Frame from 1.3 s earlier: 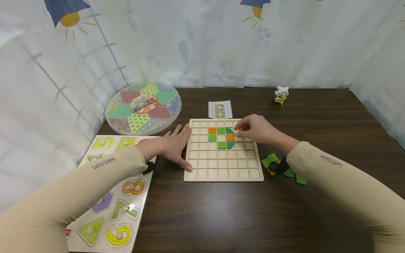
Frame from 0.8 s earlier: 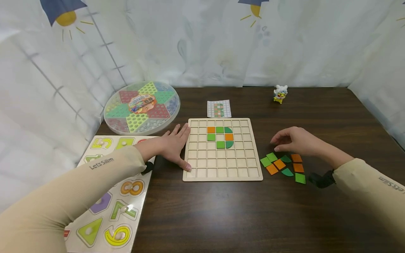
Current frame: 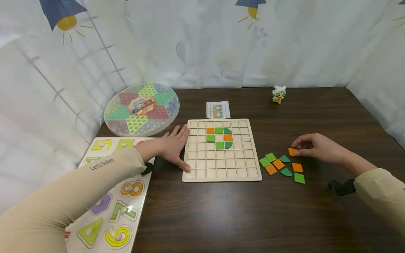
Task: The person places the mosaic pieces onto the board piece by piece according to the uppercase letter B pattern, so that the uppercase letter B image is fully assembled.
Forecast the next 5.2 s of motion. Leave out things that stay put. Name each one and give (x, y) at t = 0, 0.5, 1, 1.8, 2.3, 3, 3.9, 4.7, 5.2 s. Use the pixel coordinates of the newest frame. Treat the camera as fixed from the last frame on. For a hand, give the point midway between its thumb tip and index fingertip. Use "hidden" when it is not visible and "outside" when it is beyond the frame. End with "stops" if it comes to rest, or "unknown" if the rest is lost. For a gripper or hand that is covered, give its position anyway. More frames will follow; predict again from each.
orange square tile: (292, 152) (291, 144) (260, 134) (221, 137) (211, 145) stops
light green square tile: (271, 157) (271, 157) (271, 157) (271, 157) (271, 157) (271, 157) (271, 157) (269, 156) (268, 150)
right hand: (288, 152) (287, 147) (257, 136) (217, 140) (207, 148) (206, 148) (223, 142) (264, 154) (265, 152)

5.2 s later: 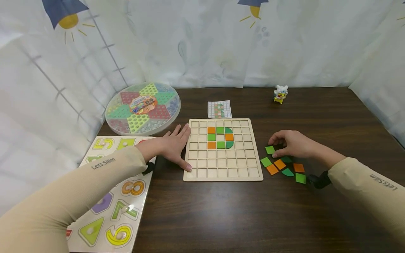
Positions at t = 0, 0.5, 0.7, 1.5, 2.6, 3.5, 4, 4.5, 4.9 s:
light green square tile: (270, 150) (265, 143) (253, 144) (215, 154) stops
right hand: (266, 152) (262, 145) (251, 145) (212, 156) (206, 157) (248, 146) (284, 158) (295, 166) (296, 164)

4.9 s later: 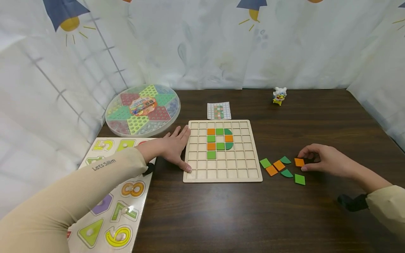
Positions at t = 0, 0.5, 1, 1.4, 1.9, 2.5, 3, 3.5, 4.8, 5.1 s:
orange square tile: (299, 162) (295, 149) (257, 141) (233, 148) (222, 153) stops
dark green quarter-circle tile: (285, 160) (285, 160) (285, 160) hidden hidden hidden hidden hidden (283, 155) (277, 147)
right hand: (295, 164) (292, 151) (254, 143) (229, 151) (217, 156) (216, 157) (215, 157) (230, 148) (279, 158) (274, 151)

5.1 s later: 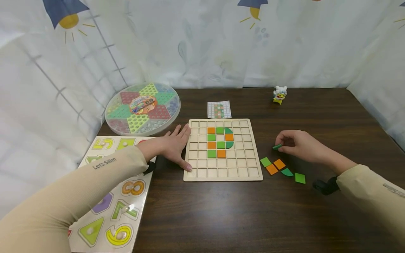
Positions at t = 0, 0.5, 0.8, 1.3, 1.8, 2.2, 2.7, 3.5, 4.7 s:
dark green quarter-circle tile: (278, 146) (247, 143) (233, 148) (231, 153) stops
orange square tile: (279, 164) (279, 164) (279, 164) (279, 164) (279, 164) (279, 164) (279, 164) (279, 165) (270, 149)
right hand: (274, 150) (240, 145) (228, 149) (223, 154) (225, 156) (226, 155) (247, 148) (270, 158) (267, 152)

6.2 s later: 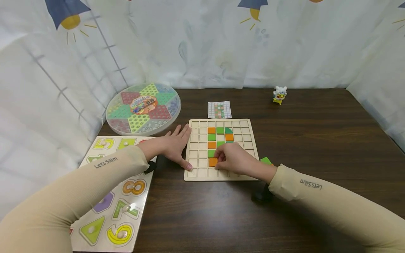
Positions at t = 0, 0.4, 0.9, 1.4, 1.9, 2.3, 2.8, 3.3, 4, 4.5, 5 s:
light green square tile: (266, 161) (266, 161) (266, 161) (265, 161) (265, 161) (266, 154) (266, 150) (232, 160) (213, 172) stops
right hand: (210, 166) (208, 167) (207, 166) (221, 157) (262, 161) (263, 155) (263, 152) (229, 163) (209, 177) stops

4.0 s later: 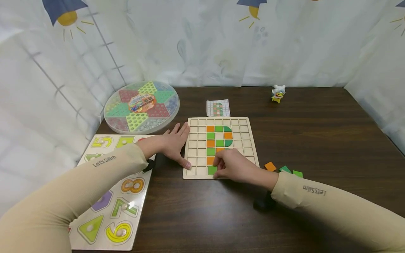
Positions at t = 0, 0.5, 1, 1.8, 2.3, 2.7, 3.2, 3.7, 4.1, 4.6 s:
orange square tile: (270, 167) (270, 167) (270, 167) (270, 167) (270, 166) (265, 157) (235, 161) (223, 169) stops
right hand: (208, 175) (207, 175) (206, 176) (256, 161) (264, 170) (259, 161) (231, 164) (219, 173) stops

